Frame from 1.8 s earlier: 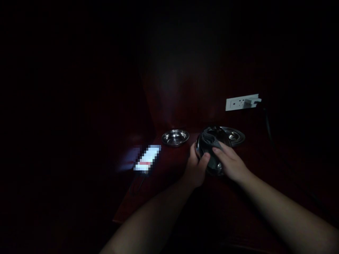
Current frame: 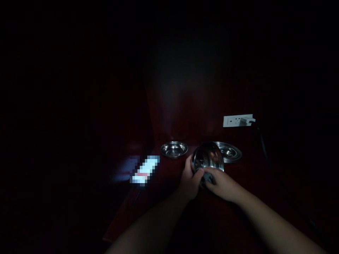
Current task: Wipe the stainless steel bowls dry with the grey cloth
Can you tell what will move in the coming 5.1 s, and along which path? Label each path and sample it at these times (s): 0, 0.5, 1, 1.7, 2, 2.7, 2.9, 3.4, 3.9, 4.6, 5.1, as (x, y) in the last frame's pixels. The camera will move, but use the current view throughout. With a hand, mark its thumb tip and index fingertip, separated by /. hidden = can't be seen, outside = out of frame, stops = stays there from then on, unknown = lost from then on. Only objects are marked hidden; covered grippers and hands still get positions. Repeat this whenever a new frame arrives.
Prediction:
deep stainless steel bowl: (208, 160) (211, 161) (215, 168) (205, 157) (205, 156) (202, 154) (202, 153) (202, 154) (203, 158) (199, 153) (196, 151)
grey cloth: (209, 179) (211, 175) (213, 160) (208, 177) (206, 177) (206, 177) (206, 178) (204, 174) (211, 162) (206, 178) (203, 175)
left hand: (202, 168)/(197, 154) (208, 170)/(203, 155) (211, 175)/(207, 159) (198, 165)/(193, 152) (195, 164)/(190, 152) (191, 162)/(187, 151) (191, 161)/(187, 151) (192, 161)/(187, 151) (194, 161)/(190, 151) (191, 159)/(186, 150) (187, 157)/(185, 151)
right hand: (206, 181)/(200, 179) (207, 178)/(202, 177) (216, 166)/(210, 156) (209, 179)/(206, 179) (206, 180)/(203, 181) (205, 181)/(205, 182) (208, 182)/(204, 180) (209, 180)/(200, 171) (218, 169)/(211, 163) (213, 184)/(193, 173) (205, 183)/(195, 166)

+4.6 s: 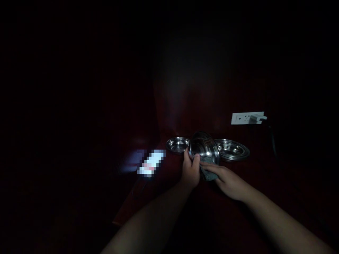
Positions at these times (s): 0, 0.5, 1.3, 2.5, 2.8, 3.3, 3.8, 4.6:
left hand: (196, 154)/(191, 145) (192, 153)/(190, 146) (189, 151)/(188, 148) (194, 153)/(190, 146) (196, 153)/(190, 145) stops
right hand: (217, 179)/(198, 168) (209, 178)/(200, 161) (210, 177)/(199, 165) (210, 176)/(198, 168) (212, 173)/(199, 167) (214, 177)/(199, 169) (213, 177)/(199, 170) (213, 177)/(201, 173)

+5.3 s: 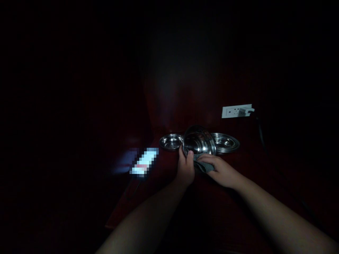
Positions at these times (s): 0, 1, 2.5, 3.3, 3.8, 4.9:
deep stainless steel bowl: (199, 144) (199, 144) (206, 150) (204, 150) (197, 143) (210, 148)
grey cloth: (204, 165) (204, 166) hidden (212, 145) (207, 159) (206, 146)
left hand: (189, 150)/(185, 142) (190, 151)/(186, 142) (211, 163)/(196, 143) (205, 158)/(195, 141) (197, 153)/(184, 140) (206, 166)/(196, 143)

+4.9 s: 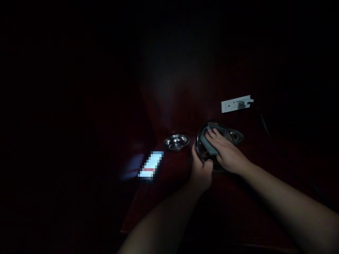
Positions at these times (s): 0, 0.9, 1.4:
deep stainless steel bowl: (213, 143) (202, 140) (211, 149)
grey cloth: (210, 143) (210, 160) (219, 140)
left hand: (212, 162)/(199, 140) (198, 149)/(188, 140) (210, 154)/(200, 140)
right hand: (219, 152)/(205, 135) (209, 159)/(200, 154) (225, 137)/(210, 134)

